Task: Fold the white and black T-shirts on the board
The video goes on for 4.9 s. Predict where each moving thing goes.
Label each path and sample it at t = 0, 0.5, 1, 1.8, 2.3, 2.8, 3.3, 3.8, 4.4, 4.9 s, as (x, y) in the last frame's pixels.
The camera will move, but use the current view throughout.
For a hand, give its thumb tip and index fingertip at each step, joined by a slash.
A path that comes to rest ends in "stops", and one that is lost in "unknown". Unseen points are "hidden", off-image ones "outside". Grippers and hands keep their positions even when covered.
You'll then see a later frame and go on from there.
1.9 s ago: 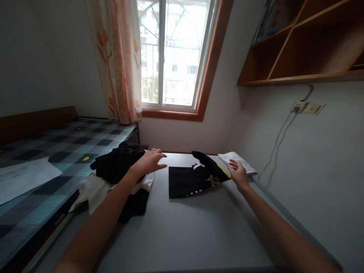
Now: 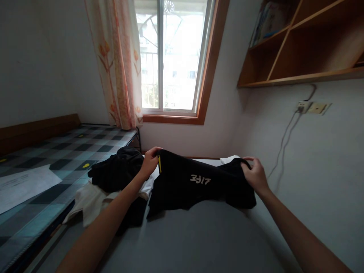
black T-shirt with yellow tag: (200, 182) (188, 188) (179, 193) (114, 174) (115, 173) (119, 175) stops
white T-shirt: (230, 159) (230, 159) (230, 159) (230, 159) (265, 162) (212, 181) (206, 179) (209, 178) (212, 180) (211, 194)
left hand: (162, 155)/(164, 152) (167, 157)/(171, 156) (179, 169)/(180, 165) (141, 173)/(140, 160) (148, 164)/(148, 159) (192, 198)/(193, 188) (183, 184)/(177, 184) (183, 180)/(182, 182) (193, 197)/(194, 193) (177, 179)/(179, 181)
right hand: (242, 161)/(242, 159) (208, 177)/(205, 179) (209, 169)/(202, 167) (237, 178)/(241, 171) (236, 175)/(233, 174) (214, 170)/(210, 171) (212, 176)/(213, 172) (217, 172)/(219, 171) (211, 183)/(206, 178) (208, 178)/(208, 181)

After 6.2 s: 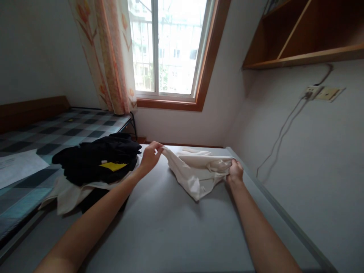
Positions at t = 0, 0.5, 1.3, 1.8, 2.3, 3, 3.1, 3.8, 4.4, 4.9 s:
white T-shirt: (197, 173) (187, 174) (102, 131) (80, 154) (88, 158) (94, 156) stops
left hand: (163, 148)/(163, 150) (176, 167)/(178, 163) (52, 74)/(56, 81) (134, 159)/(132, 149) (126, 149)/(116, 139) (173, 180)/(172, 172) (171, 179)/(170, 171) (163, 179)/(163, 172) (163, 182)/(164, 175) (163, 182)/(165, 175)

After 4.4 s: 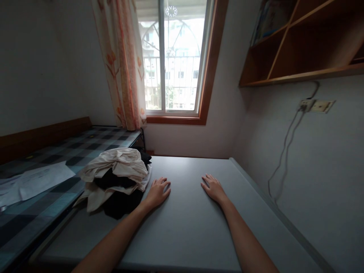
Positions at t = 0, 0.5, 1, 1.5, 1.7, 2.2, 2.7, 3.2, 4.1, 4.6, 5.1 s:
white T-shirt: (116, 165) (116, 165) (116, 165) (116, 165) (116, 165) (116, 165) (116, 165) (117, 163) (189, 182) (188, 182) (185, 181)
left hand: (169, 189)/(170, 183) (169, 190)/(171, 183) (171, 188)/(168, 174) (172, 191)/(170, 179) (172, 191)/(170, 179) (172, 191)/(170, 179) (163, 179)/(165, 169) (141, 168)/(143, 161) (167, 188)/(170, 179) (162, 178)/(165, 170) (171, 194)/(179, 186)
right hand: (202, 183)/(202, 177) (201, 183)/(202, 177) (194, 182)/(198, 174) unknown

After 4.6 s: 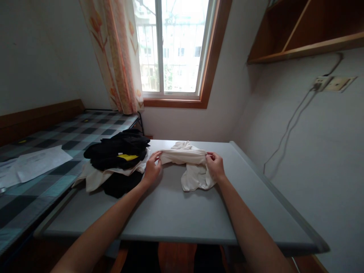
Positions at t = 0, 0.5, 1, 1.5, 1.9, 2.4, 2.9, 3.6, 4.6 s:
left hand: (161, 160)/(164, 153) (171, 176)/(179, 168) (162, 159)/(164, 157) (173, 167)/(176, 157) (181, 190)/(186, 178) (165, 158)/(168, 158) (173, 166)/(176, 168) (178, 179)/(178, 174) (185, 182)/(184, 165)
right hand: (206, 156)/(204, 155) (176, 175)/(172, 171) (200, 163)/(196, 160) (180, 170)/(179, 162) (207, 152)/(206, 152) (225, 151)/(225, 149) (192, 163)/(189, 162) (219, 154)/(218, 150) (202, 150)/(190, 153)

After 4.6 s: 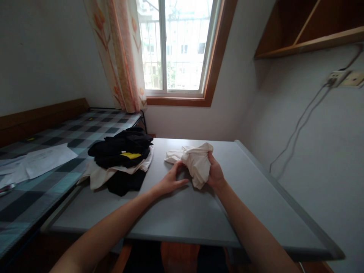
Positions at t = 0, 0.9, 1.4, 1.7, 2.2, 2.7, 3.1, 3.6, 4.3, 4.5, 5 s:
white T-shirt: (195, 162) (200, 164) (191, 166) (191, 166) (189, 165) (189, 170) (201, 164) (213, 143) (204, 175) (207, 185) (211, 158)
left hand: (189, 182)/(188, 164) (177, 174)/(174, 163) (172, 172)/(170, 170) (173, 167)/(172, 167) (162, 152)/(160, 152) unknown
right hand: (207, 149)/(194, 152) (234, 150)/(231, 150) (204, 160)/(203, 154) (203, 163)/(202, 161) (210, 156)/(213, 158) (200, 172)/(200, 170) (216, 152)/(221, 152) (247, 129)/(247, 126) (231, 186)/(228, 182) (233, 206)/(224, 194) (241, 149)/(238, 143)

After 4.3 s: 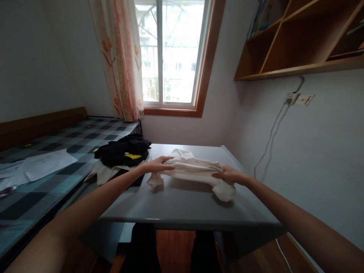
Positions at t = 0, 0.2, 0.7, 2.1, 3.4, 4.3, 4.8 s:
white T-shirt: (193, 170) (196, 178) (198, 156) (198, 190) (200, 193) (193, 193) (194, 183)
left hand: (169, 171)/(172, 169) (165, 180)/(165, 178) (181, 162)/(184, 159) unknown
right hand: (213, 177)/(212, 176) (215, 192)/(209, 185) (221, 149)/(219, 145) (227, 134)/(224, 139) (223, 149)/(223, 144) (196, 159)/(199, 153) unknown

